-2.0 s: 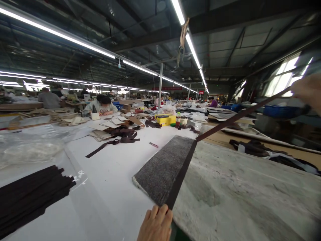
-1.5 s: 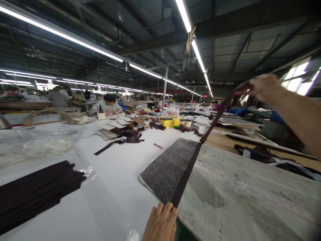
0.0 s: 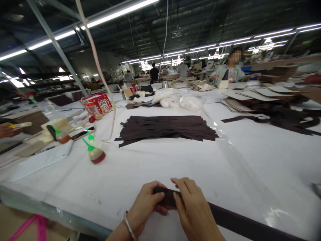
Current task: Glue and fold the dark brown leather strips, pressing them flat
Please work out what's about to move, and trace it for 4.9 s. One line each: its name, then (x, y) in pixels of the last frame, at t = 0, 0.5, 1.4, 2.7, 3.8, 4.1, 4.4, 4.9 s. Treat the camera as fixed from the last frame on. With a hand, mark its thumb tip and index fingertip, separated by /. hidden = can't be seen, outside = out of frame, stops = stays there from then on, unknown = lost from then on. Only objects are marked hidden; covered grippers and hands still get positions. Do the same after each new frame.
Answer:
dark brown leather strip: (231, 220) (189, 203) (183, 198) (186, 201) (189, 203) (190, 203) (197, 204) (204, 211)
left hand: (168, 194)/(168, 191) (137, 188)/(138, 178) (134, 199)/(142, 189) (133, 200)/(141, 192) (130, 195)/(140, 183) (136, 187)/(145, 180) (139, 195)/(152, 184) (138, 197)/(157, 188)
right hand: (178, 195)/(170, 180) (155, 190)/(150, 190) (151, 187)/(143, 188) (158, 190)/(149, 190) (157, 191)/(154, 194) (156, 191)/(154, 193) (161, 194)/(160, 197) (178, 201)/(176, 204)

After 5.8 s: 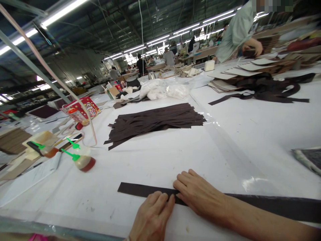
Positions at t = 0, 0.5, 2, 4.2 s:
dark brown leather strip: (201, 199) (197, 198) (207, 194) (188, 191)
left hand: (166, 210)/(175, 196) (154, 201)/(164, 190) (152, 195)/(171, 183) (132, 196)/(134, 184)
right hand: (180, 192)/(181, 195) (172, 192)/(170, 187) (204, 191)/(207, 197) (215, 188)/(214, 190)

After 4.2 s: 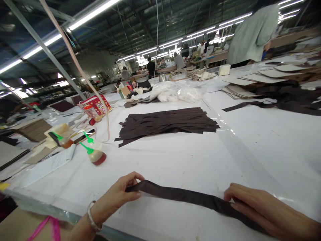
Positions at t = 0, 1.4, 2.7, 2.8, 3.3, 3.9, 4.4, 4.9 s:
dark brown leather strip: (201, 199) (186, 204) (170, 198) (170, 197) (166, 196) (162, 194) (163, 194) (164, 195)
left hand: (143, 195)/(145, 184) (149, 200)/(157, 190) (154, 211)/(166, 199) (154, 211)/(166, 199) (153, 208)/(160, 196) (155, 207)/(160, 194) (158, 210)/(162, 194) (137, 184)/(145, 179)
right hand: (230, 200)/(228, 202) (202, 204)/(195, 204) (186, 194)/(177, 200) (182, 189)/(179, 197) (167, 191)/(165, 191) (157, 184)/(156, 183) (154, 178)/(156, 185) (160, 187)/(154, 186)

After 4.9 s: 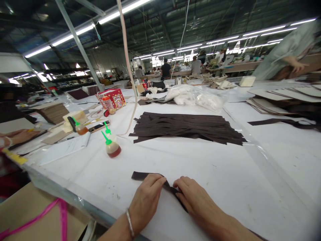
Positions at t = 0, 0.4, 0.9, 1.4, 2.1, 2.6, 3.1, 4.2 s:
dark brown leather strip: (188, 204) (193, 204) (204, 207) (209, 209) (214, 211) (221, 216) (222, 217) (226, 219)
left hand: (158, 186)/(168, 182) (155, 180)/(164, 177) (163, 188)/(174, 185) (161, 192)/(177, 187) (167, 197)/(183, 190) (174, 198)/(186, 197) (176, 199)/(193, 199) (180, 202)/(209, 202)
right hand: (180, 193)/(173, 191) (184, 193)/(181, 196) (186, 194)/(182, 196) (196, 200)/(190, 201) (205, 206)/(199, 206) (221, 212)/(209, 207) (237, 214)/(235, 222) (249, 231)/(243, 231)

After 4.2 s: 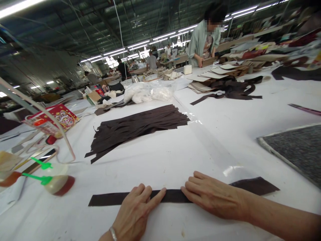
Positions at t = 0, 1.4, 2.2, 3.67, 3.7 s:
dark brown leather strip: (178, 195) (186, 196) (175, 197) (212, 198) (212, 198)
left hand: (142, 203)/(166, 188) (166, 201)/(184, 193) (175, 200)/(194, 193) (231, 201)/(256, 193) (231, 202)/(257, 194)
right hand: (192, 196)/(190, 198) (229, 196)/(225, 198) (251, 203)/(237, 197) (302, 207)/(280, 199) (305, 208)/(281, 199)

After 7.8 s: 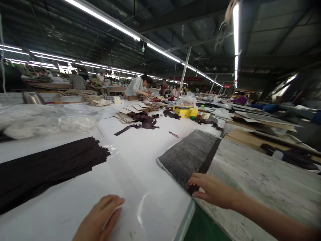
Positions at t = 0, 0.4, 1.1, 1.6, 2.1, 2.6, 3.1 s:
left hand: (130, 208)/(135, 200) (184, 199)/(192, 182) (183, 199)/(187, 181) (183, 200)/(187, 182) (182, 202)/(187, 182) stops
right hand: (196, 193)/(190, 188) (200, 195)/(195, 190) (194, 191)/(193, 191) (194, 188)/(193, 191) (196, 188)/(194, 191) (191, 187)/(191, 190) (191, 187)/(190, 190)

